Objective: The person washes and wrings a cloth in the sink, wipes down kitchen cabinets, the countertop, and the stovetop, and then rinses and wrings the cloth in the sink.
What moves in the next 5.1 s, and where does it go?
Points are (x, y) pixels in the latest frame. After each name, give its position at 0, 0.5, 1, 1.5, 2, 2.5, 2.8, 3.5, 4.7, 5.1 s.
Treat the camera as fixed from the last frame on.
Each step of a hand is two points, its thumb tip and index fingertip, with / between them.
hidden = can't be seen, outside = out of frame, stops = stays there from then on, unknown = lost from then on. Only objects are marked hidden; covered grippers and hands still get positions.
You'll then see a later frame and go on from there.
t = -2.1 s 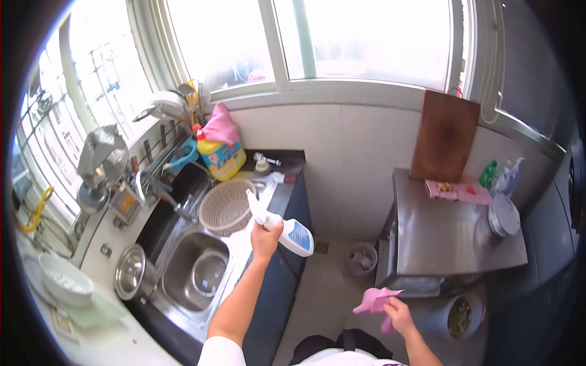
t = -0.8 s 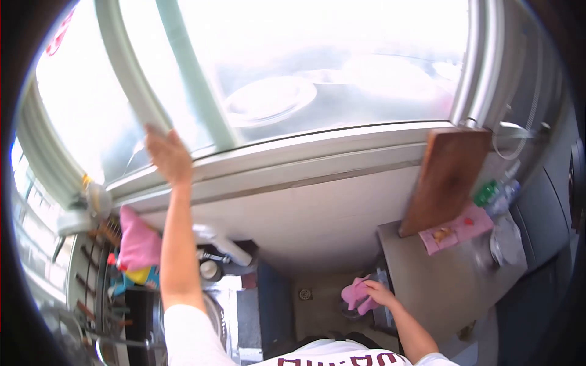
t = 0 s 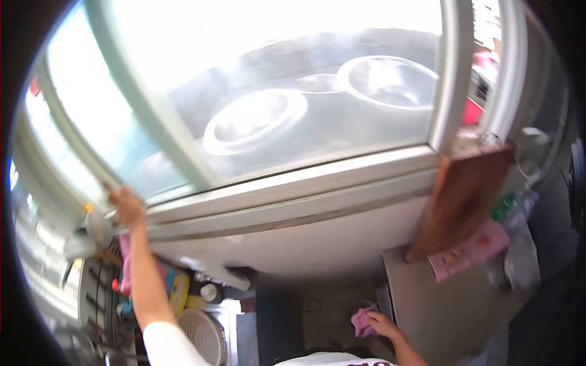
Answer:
pink cleaning cloth: (363, 321) (369, 318) (371, 312) (276, 329) outside outside outside outside outside outside
sliding window pane: (266, 91) (209, 108) (184, 122) (169, 136) (169, 136) (169, 136) (169, 136) hidden hidden hidden
left hand: (123, 186)/(102, 184) (104, 196)/(89, 197) (95, 205)/(85, 206) (170, 293)/(179, 282) outside outside outside outside outside outside
right hand: (367, 320)/(364, 316) (377, 317)/(373, 315) (376, 316)/(373, 316) (288, 320)/(278, 312) outside (166, 356)/(155, 352) outside outside outside outside

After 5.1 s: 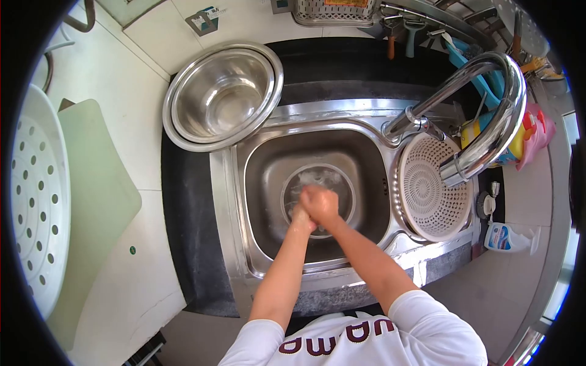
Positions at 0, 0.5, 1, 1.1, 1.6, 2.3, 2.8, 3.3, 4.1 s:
pink cleaning cloth: (311, 209) (316, 198) (317, 218) (317, 205) (306, 200) (315, 197) (311, 218) (312, 200) (316, 202)
right hand: (303, 195)/(305, 196) (318, 202)/(318, 190) (311, 192)/(317, 192) (319, 187)/(324, 185) (303, 215)/(301, 199) (320, 202)/(319, 187) (307, 196)/(309, 195) (310, 200)/(307, 190) (324, 199)/(322, 185)

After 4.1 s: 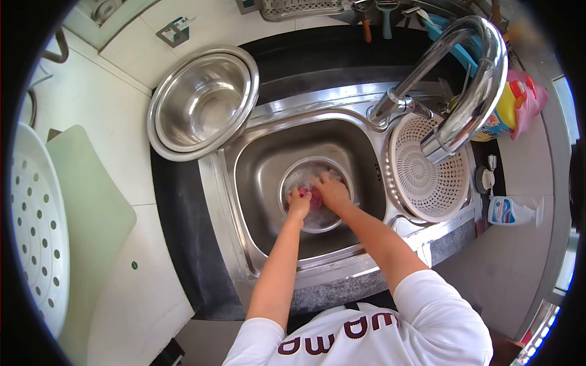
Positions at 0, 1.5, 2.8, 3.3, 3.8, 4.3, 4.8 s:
pink cleaning cloth: (310, 196) (307, 199) (310, 196) (305, 202) (301, 194) (303, 195) (296, 200)
left hand: (309, 191)/(299, 185) (293, 180)/(302, 183) (301, 186)/(306, 188) (295, 184)/(306, 184) (291, 182)/(303, 185) (296, 180)/(300, 183) (290, 186)/(301, 182)
right hand: (318, 192)/(314, 178) (308, 192)/(309, 187) (311, 196)/(307, 186) (310, 189)/(313, 184) (303, 201)/(297, 194) (314, 190)/(314, 182) (285, 220)/(285, 211)

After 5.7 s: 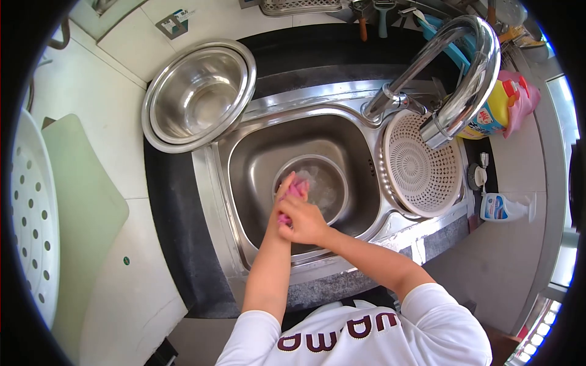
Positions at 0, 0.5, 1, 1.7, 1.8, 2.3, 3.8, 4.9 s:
pink cleaning cloth: (293, 197) (292, 186) (305, 190) (310, 192) (330, 194) hidden (312, 210) (245, 334)
left hand: (288, 176)/(299, 180) (298, 187)/(290, 179) (316, 208)/(311, 196) (311, 184)/(319, 188) (322, 192)/(332, 197) (319, 195)/(310, 198) (303, 195)/(301, 196) (252, 348)/(242, 335)
right hand: (286, 216)/(285, 207) (311, 199)/(305, 190) (314, 195)/(305, 180) (340, 172)/(328, 169) (335, 171)/(313, 162) (303, 173)/(298, 162) (311, 235)/(309, 224) (247, 331)/(237, 320)

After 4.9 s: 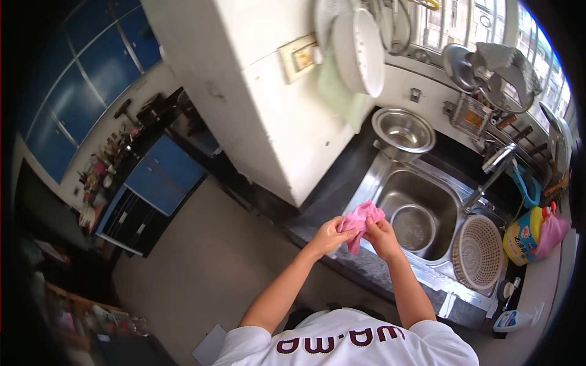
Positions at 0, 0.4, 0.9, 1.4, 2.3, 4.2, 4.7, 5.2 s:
pink cleaning cloth: (360, 222) (197, 228) (150, 201) (128, 165) (152, 71) hidden (100, 82) (100, 92)
left hand: (356, 231)/(354, 224) (178, 221)/(180, 221) (144, 196)/(145, 191) (122, 161)/(124, 163) (118, 113)/(116, 111) unknown
right hand: (369, 217)/(361, 214) (207, 227)/(214, 219) (155, 194)/(152, 189) (131, 163)/(131, 162) (145, 76)/(147, 71) unknown

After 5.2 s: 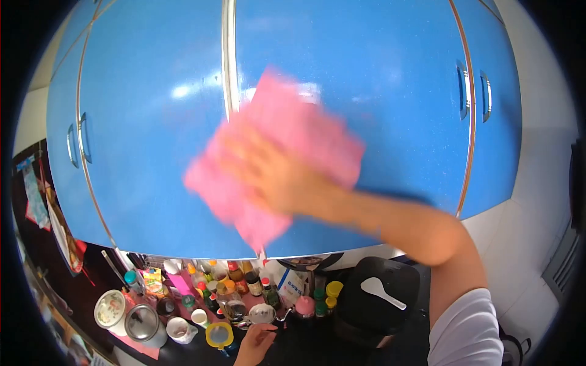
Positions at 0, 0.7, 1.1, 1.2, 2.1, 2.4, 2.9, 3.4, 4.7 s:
pink cleaning cloth: (275, 160) (462, 164) (449, 178) (445, 188) (471, 133) (472, 95) (471, 157) (494, 87) (506, 142)
left hand: (273, 336)/(272, 330) (291, 342)/(293, 335) (300, 341)/(302, 336) (301, 341)/(303, 335) (295, 343)/(297, 338) (299, 346)/(300, 341) (308, 349)/(309, 343) (300, 320)/(298, 318) (321, 333)/(324, 329)
right hand: (250, 186)/(233, 165) (453, 149)/(463, 126) (441, 160)/(447, 147) (435, 172)/(443, 155) (462, 110)/(470, 98) (461, 58)/(467, 53) (469, 142)/(488, 133) (482, 62)/(489, 63) (488, 119)/(487, 112)

